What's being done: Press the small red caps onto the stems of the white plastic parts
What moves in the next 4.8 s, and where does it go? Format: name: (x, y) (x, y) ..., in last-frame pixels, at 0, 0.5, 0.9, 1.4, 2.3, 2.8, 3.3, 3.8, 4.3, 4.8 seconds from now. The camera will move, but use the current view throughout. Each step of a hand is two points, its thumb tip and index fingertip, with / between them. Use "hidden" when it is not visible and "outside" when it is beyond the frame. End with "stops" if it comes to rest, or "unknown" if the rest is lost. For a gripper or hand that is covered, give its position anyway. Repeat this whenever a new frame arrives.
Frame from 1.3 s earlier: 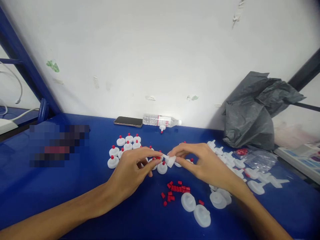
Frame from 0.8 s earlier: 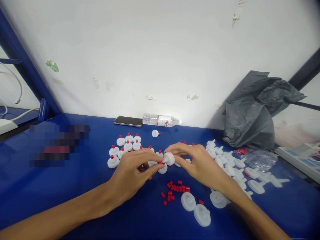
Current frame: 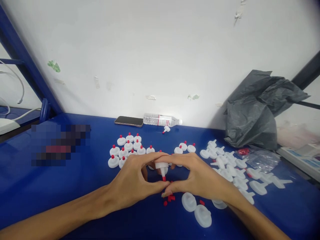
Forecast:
white plastic nozzle part: (162, 167) (162, 170) (173, 163) (191, 151) (187, 155) stops
white nozzle part with red cap: (166, 129) (166, 129) (166, 129) (166, 129) (157, 125) (153, 126) (156, 136) (159, 148) stops
white plastic nozzle part: hidden hidden hidden hidden hidden hidden hidden hidden (217, 199) (217, 180)
small red cap: (164, 179) (165, 183) (171, 169) (187, 144) (190, 149) stops
left hand: (170, 185)/(170, 159) (172, 189)/(173, 170) (170, 180)/(168, 151) (157, 173)/(166, 175) (155, 175)/(164, 174) (156, 178)/(165, 176) (155, 175)/(163, 176) (153, 177)/(164, 178) (157, 196)/(165, 188) (159, 190)/(164, 188)
right hand: (162, 200)/(149, 165) (164, 208)/(152, 171) (169, 172)/(165, 169) (187, 146)/(188, 148) (165, 132)/(159, 131) (158, 134)/(157, 129) (153, 132)/(154, 130) (162, 140)/(162, 139) unknown

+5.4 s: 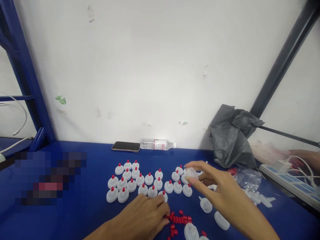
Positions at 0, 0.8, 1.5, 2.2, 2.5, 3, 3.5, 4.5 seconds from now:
white plastic nozzle part: (191, 175) (173, 188) (173, 190) (166, 205) (166, 206) (167, 205) (167, 238) (160, 211)
white plastic nozzle part: (206, 205) (206, 205) (206, 205) (206, 205) (206, 205) (206, 205) (206, 205) (198, 185)
small red cap: hidden (164, 191) (166, 194) (167, 194) (168, 195) (168, 195) (159, 210) (159, 210)
left hand: (165, 221)/(167, 219) (165, 193)/(169, 191) (169, 194)/(167, 176) (172, 213)/(174, 213) (174, 217)/(176, 215) (175, 214)/(175, 202) (172, 211)/(171, 223) (168, 234)/(172, 229)
right hand: (188, 176)/(185, 169) (177, 195)/(171, 183) (174, 201)/(166, 186) (166, 214)/(159, 218) (167, 213)/(158, 213) (197, 187)/(191, 176) (211, 202)/(198, 194) (200, 183)/(191, 184)

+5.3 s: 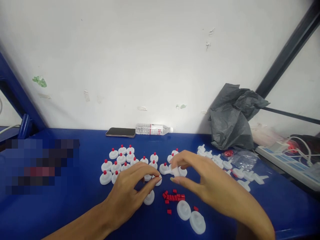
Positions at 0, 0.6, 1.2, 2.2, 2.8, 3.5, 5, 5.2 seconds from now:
white plastic nozzle part: (149, 198) (149, 198) (149, 198) (148, 192) (139, 197) hidden (136, 195) (136, 195)
white plastic nozzle part: (174, 171) (166, 172) (167, 175) (181, 183) (188, 182) stops
white plastic nozzle part: (184, 210) (184, 210) (184, 210) (184, 210) (184, 210) (184, 208) (167, 183) (166, 181)
small red cap: (158, 177) (156, 177) (156, 177) (181, 183) (185, 180) (190, 177) stops
small red cap: hidden hidden hidden hidden (149, 198) hidden (157, 183) (157, 182)
left hand: (157, 178)/(160, 178) (159, 180)/(161, 176) (155, 176)/(160, 180) (146, 190)/(139, 197) (145, 193)/(142, 195) (149, 200)/(149, 199) (152, 185)/(160, 184) (152, 185)/(162, 183)
right hand: (176, 178)/(172, 170) (166, 181)/(160, 168) (167, 185)/(159, 169) (183, 186)/(181, 185) (190, 179)/(184, 172) (188, 200)/(189, 207) (158, 182)/(159, 185) (159, 181)/(157, 180)

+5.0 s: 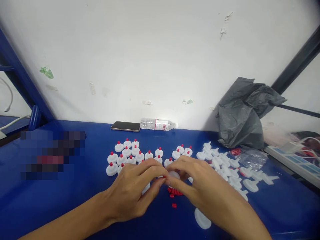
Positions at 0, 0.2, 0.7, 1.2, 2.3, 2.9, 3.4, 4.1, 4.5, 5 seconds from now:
white plastic nozzle part: (174, 178) (173, 175) (173, 170) (173, 164) (171, 167) (169, 166) (163, 187) (156, 179) hidden hidden
white plastic nozzle part: (219, 194) (219, 194) (219, 194) (219, 194) (219, 194) (219, 194) (219, 194) (219, 194) (219, 194) (213, 187)
small red cap: (165, 177) (165, 177) (164, 169) (163, 164) hidden (162, 162) (160, 179) (155, 179) hidden hidden
left hand: (158, 179)/(167, 179) (159, 179)/(170, 177) (158, 172)/(168, 168) (159, 166)/(166, 161) (161, 172)/(163, 179) (160, 168)/(165, 171) (159, 179)/(163, 184) (158, 188)/(169, 190) (175, 209)/(177, 206) (175, 203)/(176, 206)
right hand: (165, 176)/(165, 179) (166, 175)/(164, 174) (170, 179)/(164, 165) (170, 171)/(166, 156) (163, 172)/(162, 165) (165, 172)/(162, 163) (205, 175)/(201, 169) (217, 180)/(209, 174) (230, 200)/(222, 191) (214, 190)/(220, 196)

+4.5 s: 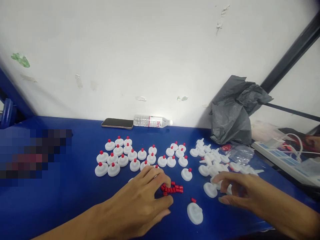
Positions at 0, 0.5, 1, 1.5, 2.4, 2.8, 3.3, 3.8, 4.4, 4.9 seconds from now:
white plastic nozzle part: (210, 189) (206, 184) (181, 165) (180, 166) (176, 180) (173, 174) (178, 189) (177, 200) (185, 193) (214, 176)
small red cap: hidden (166, 192) hidden hidden hidden hidden (165, 196) (165, 207) (173, 198) (207, 179)
left hand: (168, 208)/(170, 206) (168, 202)/(169, 205) (161, 182)/(169, 178) (159, 178)/(164, 176) (163, 189)/(170, 184) (162, 187)/(168, 184) (169, 209)/(168, 166) (167, 212)/(181, 184) (170, 200)/(176, 178) (164, 190)/(169, 189)
right hand: (221, 195)/(213, 187) (207, 187)/(212, 192) (186, 169)/(184, 171) (180, 164)/(179, 168) (160, 200)/(166, 177) (168, 195)/(162, 169) (173, 213)/(169, 187) (175, 223)/(170, 198) (183, 207)/(172, 188) (203, 177)/(205, 179)

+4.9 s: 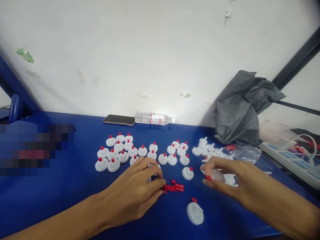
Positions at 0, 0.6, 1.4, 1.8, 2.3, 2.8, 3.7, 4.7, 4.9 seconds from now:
white plastic nozzle part: (215, 176) (199, 182) stops
white plastic nozzle part: (195, 213) (195, 213) (175, 215) (179, 177) (174, 176) (167, 165) (157, 166) (193, 165) (189, 165)
small red cap: hidden hidden hidden hidden hidden (157, 164) (150, 161) (184, 163) (182, 162)
left hand: (163, 187)/(167, 186) (161, 187)/(161, 190) (160, 180)/(166, 178) (157, 171)/(165, 168) (158, 177)/(168, 177) (154, 165)/(162, 162) (148, 162)/(152, 167) (150, 182)/(168, 176) (155, 188)/(169, 190)
right hand: (204, 176)/(206, 178) (205, 183)/(198, 175) (182, 209)/(178, 220) (182, 183)/(176, 182) (168, 182)/(166, 175) (169, 174)/(162, 154) (166, 171)/(158, 175) (184, 167)/(177, 164) (180, 165)/(177, 165)

